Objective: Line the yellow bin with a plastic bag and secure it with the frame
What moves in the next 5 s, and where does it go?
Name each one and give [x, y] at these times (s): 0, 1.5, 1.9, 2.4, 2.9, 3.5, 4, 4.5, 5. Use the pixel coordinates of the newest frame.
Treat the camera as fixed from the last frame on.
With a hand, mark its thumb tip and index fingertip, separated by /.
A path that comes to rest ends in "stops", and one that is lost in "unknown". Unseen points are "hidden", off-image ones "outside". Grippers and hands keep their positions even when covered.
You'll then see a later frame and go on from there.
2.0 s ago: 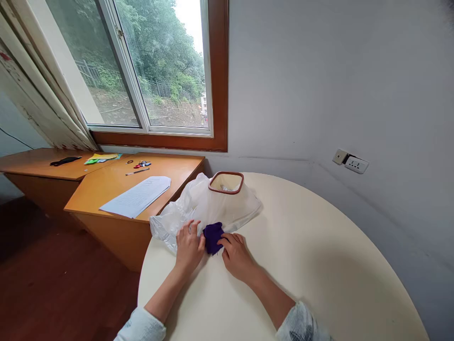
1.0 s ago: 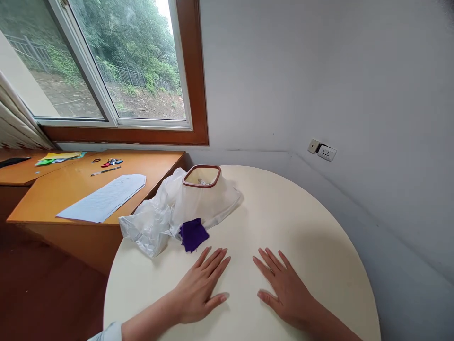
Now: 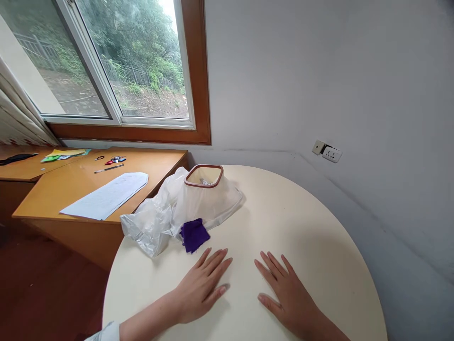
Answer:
purple cloth: [194, 235] [192, 277] [191, 267] [187, 257] [191, 277] stops
small yellow bin: [204, 188] [201, 187] [205, 188] [237, 198] [257, 231] stops
brown bin frame: [204, 176] [203, 176] [207, 177] [238, 185] [259, 191] [324, 207] [322, 251] [324, 257] [324, 257]
white plastic bag with trash: [211, 202] [199, 211] [201, 212] [229, 224] [250, 244] [250, 244] [246, 240] [241, 236] [250, 199]
left hand: [224, 289]/[235, 260] [188, 294]/[198, 286] [187, 283]/[197, 274] [187, 266]/[189, 261] [219, 225]/[222, 216] [226, 218]/[230, 202] [218, 226]/[218, 226] unknown

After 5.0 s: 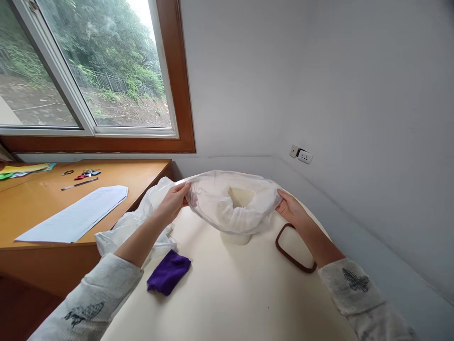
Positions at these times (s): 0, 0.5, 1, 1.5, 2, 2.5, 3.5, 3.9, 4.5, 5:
small yellow bin: [236, 229] [236, 229] [236, 229] [236, 229] [236, 229] [237, 210] [213, 195] stops
white plastic bag with trash: [233, 204] [234, 212] [237, 191] [233, 182] [251, 175] [304, 165] [244, 244] [225, 256] [214, 260] [224, 240]
left hand: [193, 183]/[198, 188] [171, 199]/[174, 201] [186, 191]/[180, 193] [233, 153]/[228, 161] [227, 169]/[225, 163] [233, 216]/[236, 213] [238, 225]/[239, 227] [230, 231]/[231, 234] [232, 239]/[241, 237] [242, 235]/[246, 217]
right hand: [277, 191]/[268, 191] [302, 210]/[290, 196] [287, 172]/[286, 178] [247, 144]/[238, 144] [257, 129]/[256, 131] [321, 80]/[309, 109] [275, 164]/[277, 163] [256, 216]/[249, 180] [257, 222]/[258, 225] [251, 206]/[255, 217]

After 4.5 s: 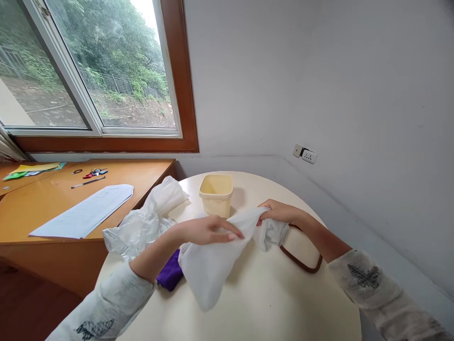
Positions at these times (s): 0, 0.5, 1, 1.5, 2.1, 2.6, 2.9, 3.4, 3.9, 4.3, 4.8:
white plastic bag with trash: [216, 257] [227, 237] [225, 239] [228, 233] [244, 259] [241, 242] [229, 255] [229, 293] [219, 246] [216, 246] [217, 259]
left hand: [235, 236]/[244, 235] [244, 233]/[248, 216] [235, 213]/[237, 208] [238, 205]/[228, 187] [245, 234]/[248, 227] [229, 238]/[227, 242] [222, 243]/[226, 244] [222, 272]/[236, 263] [203, 211]/[219, 210] [226, 222]/[226, 217] [219, 228]/[227, 229]
right hand: [260, 220]/[261, 223] [253, 204]/[258, 215] [249, 217]/[245, 220] [214, 274]/[205, 279] [187, 235]/[170, 246] [197, 241]/[174, 255] outside [202, 233]/[200, 242] [225, 210]/[223, 211] [225, 204]/[221, 200] [225, 220]/[225, 223]

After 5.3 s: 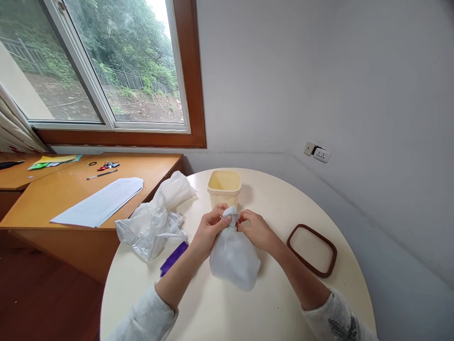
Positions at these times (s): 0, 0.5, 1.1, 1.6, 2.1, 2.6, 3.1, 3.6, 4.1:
purple cloth: [175, 258] [175, 258] [175, 258] [175, 258] [175, 258] [185, 259] [219, 265] [294, 189] [225, 219]
small yellow bin: [224, 188] [224, 188] [224, 188] [224, 188] [224, 188] [224, 188] [224, 188] [225, 194] [233, 214]
white plastic bag with trash: [234, 254] [234, 251] [257, 213] [269, 184] [268, 188] stops
left hand: [232, 218]/[235, 222] [234, 222]/[237, 216] [226, 233]/[229, 229] [223, 239]/[227, 242] [217, 233]/[220, 236] [177, 277]/[185, 267] [204, 240]/[207, 231] [218, 209]/[217, 204] [221, 238]/[222, 237]
right hand: [238, 224]/[237, 226] [236, 218]/[232, 214] [267, 179]/[268, 178] [276, 173]/[276, 171] [287, 167]/[287, 157] [242, 233]/[232, 231] [221, 264]/[216, 260] [288, 196]/[287, 193] [243, 239]/[232, 225]

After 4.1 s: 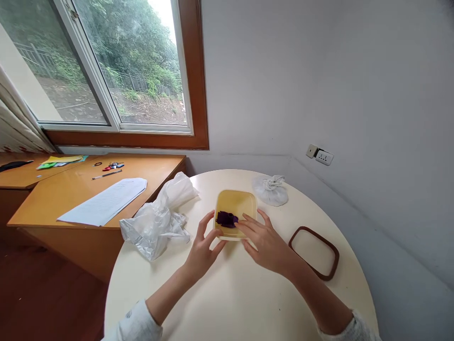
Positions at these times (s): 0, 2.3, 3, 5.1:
purple cloth: [227, 219] [236, 214] [237, 239] hidden
small yellow bin: [235, 214] [238, 221] [243, 222] [241, 226]
left hand: [223, 238]/[224, 237] [230, 244]/[225, 228] [235, 247]/[232, 211] [237, 244]/[230, 224]
right hand: [245, 239]/[234, 225] [229, 234]/[228, 224] [244, 239]/[239, 246] unknown

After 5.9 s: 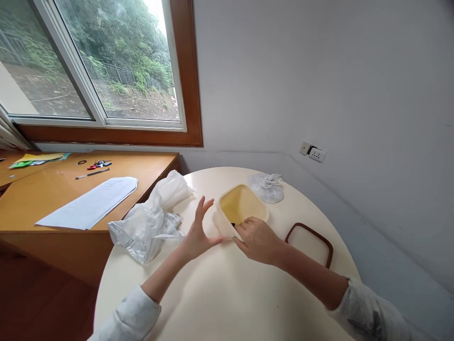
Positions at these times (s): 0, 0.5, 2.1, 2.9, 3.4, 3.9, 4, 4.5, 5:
purple cloth: [235, 224] [231, 236] hidden [296, 221] [262, 193] [227, 230] [254, 240] [257, 192] [307, 236]
small yellow bin: [240, 210] [246, 226] [251, 227] [231, 211] [242, 220] [239, 220] [239, 220] [242, 222] [239, 219]
left hand: [226, 239]/[206, 199] [232, 239]/[224, 211] [241, 239]/[234, 214] [231, 226]/[204, 193] [239, 233]/[222, 198] unknown
right hand: [235, 239]/[239, 240] [233, 240]/[226, 242] unknown

